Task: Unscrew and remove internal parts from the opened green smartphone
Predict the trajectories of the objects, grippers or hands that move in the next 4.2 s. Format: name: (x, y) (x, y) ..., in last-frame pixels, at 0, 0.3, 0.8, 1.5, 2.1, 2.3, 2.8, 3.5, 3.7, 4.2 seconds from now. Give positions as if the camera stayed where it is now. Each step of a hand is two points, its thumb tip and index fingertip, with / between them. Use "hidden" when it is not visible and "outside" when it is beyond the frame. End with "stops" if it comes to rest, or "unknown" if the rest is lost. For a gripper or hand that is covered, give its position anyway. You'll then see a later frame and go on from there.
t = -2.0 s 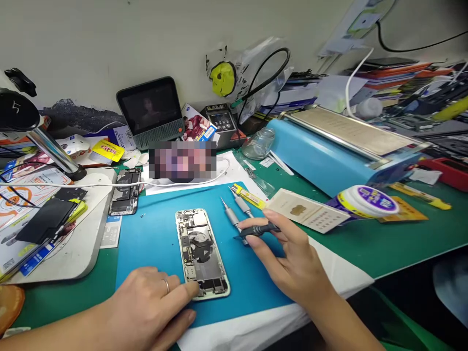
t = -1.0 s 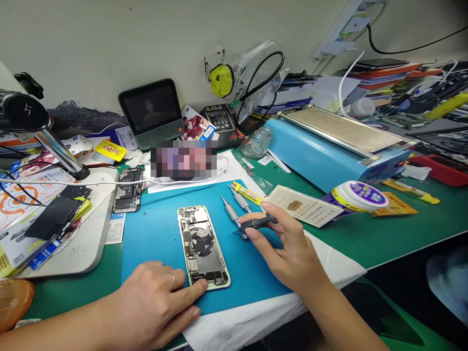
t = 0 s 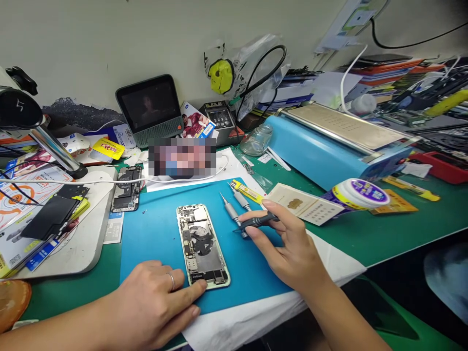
black precision screwdriver: (255, 221) (256, 221) (256, 222) (256, 221) (260, 224) (274, 223) (271, 223) (261, 219) (263, 221) (269, 231)
left hand: (198, 307)/(208, 286) (197, 311)/(208, 289) (197, 310)/(208, 288) (197, 309)/(208, 289) (197, 311)/(210, 289) (195, 304)/(209, 287) (196, 305)/(207, 288) (190, 306)/(208, 284) (188, 304)/(208, 283) (198, 328)/(215, 293)
right hand: (249, 229)/(260, 202) (249, 228)/(260, 201) (249, 230)/(261, 202) (248, 228)/(259, 200) (248, 229)/(271, 204) (255, 227)/(297, 201) (253, 228)/(285, 206) (246, 228)/(264, 200) (246, 228)/(267, 200) (251, 235)/(280, 217)

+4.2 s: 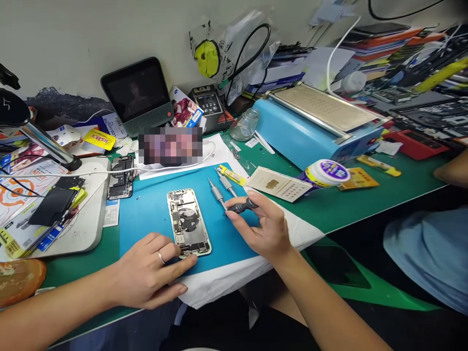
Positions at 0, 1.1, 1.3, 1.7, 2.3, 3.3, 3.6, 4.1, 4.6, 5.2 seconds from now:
black precision screwdriver: (240, 208) (240, 215) (246, 215) (225, 221) (238, 229) (229, 231) (229, 230) (230, 232) (236, 237) (232, 238)
left hand: (184, 284)/(197, 259) (188, 280)/(200, 255) (189, 281)/(198, 249) stops
right hand: (228, 212)/(246, 196) (229, 221)/(247, 206) (233, 221)/(265, 199) (220, 231)/(231, 207) (228, 234)/(251, 212) (221, 236)/(225, 220) (222, 235)/(229, 216) (223, 235)/(226, 221) (229, 238)/(248, 218) (225, 238)/(237, 221)

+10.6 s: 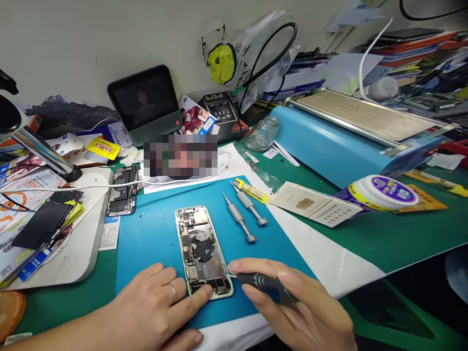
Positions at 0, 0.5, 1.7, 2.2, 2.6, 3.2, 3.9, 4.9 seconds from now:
black precision screwdriver: (260, 281) (260, 280) (259, 279) (260, 279) (268, 270) (254, 274) (252, 277) (249, 276)
left hand: (204, 332)/(213, 291) (201, 333)/(212, 290) (200, 332)/(212, 291) (200, 333)/(212, 291) (200, 322)/(214, 287) (199, 324)/(212, 287) (201, 330)/(211, 288) (199, 332)/(211, 290)
right hand: (251, 278)/(284, 273) (250, 278)/(280, 271) (251, 277)/(279, 267) (252, 279)/(285, 271) (255, 276)/(288, 253) (250, 282)/(274, 258) (246, 280)/(266, 264) (245, 280)/(257, 261)

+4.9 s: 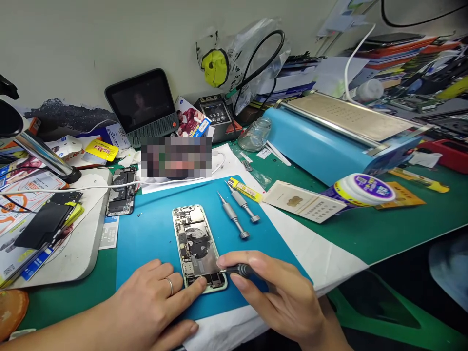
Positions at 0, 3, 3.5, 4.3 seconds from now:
black precision screwdriver: (240, 269) hidden hidden (262, 251)

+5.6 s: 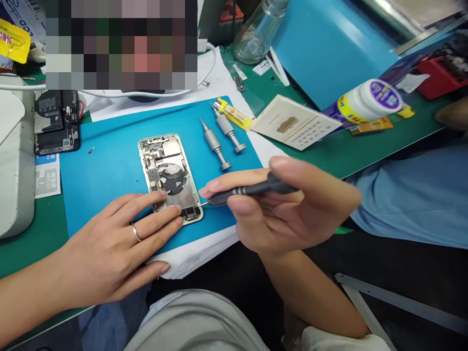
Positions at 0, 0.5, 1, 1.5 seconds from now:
black precision screwdriver: (245, 192) (250, 160) (225, 146) (207, 136)
left hand: (163, 258)/(183, 224) (162, 255)/(183, 223) (155, 261)/(180, 225) (153, 259)/(182, 226)
right hand: (221, 192)/(227, 172) (254, 150)/(283, 114) (205, 157)/(194, 168) (219, 166)/(206, 157)

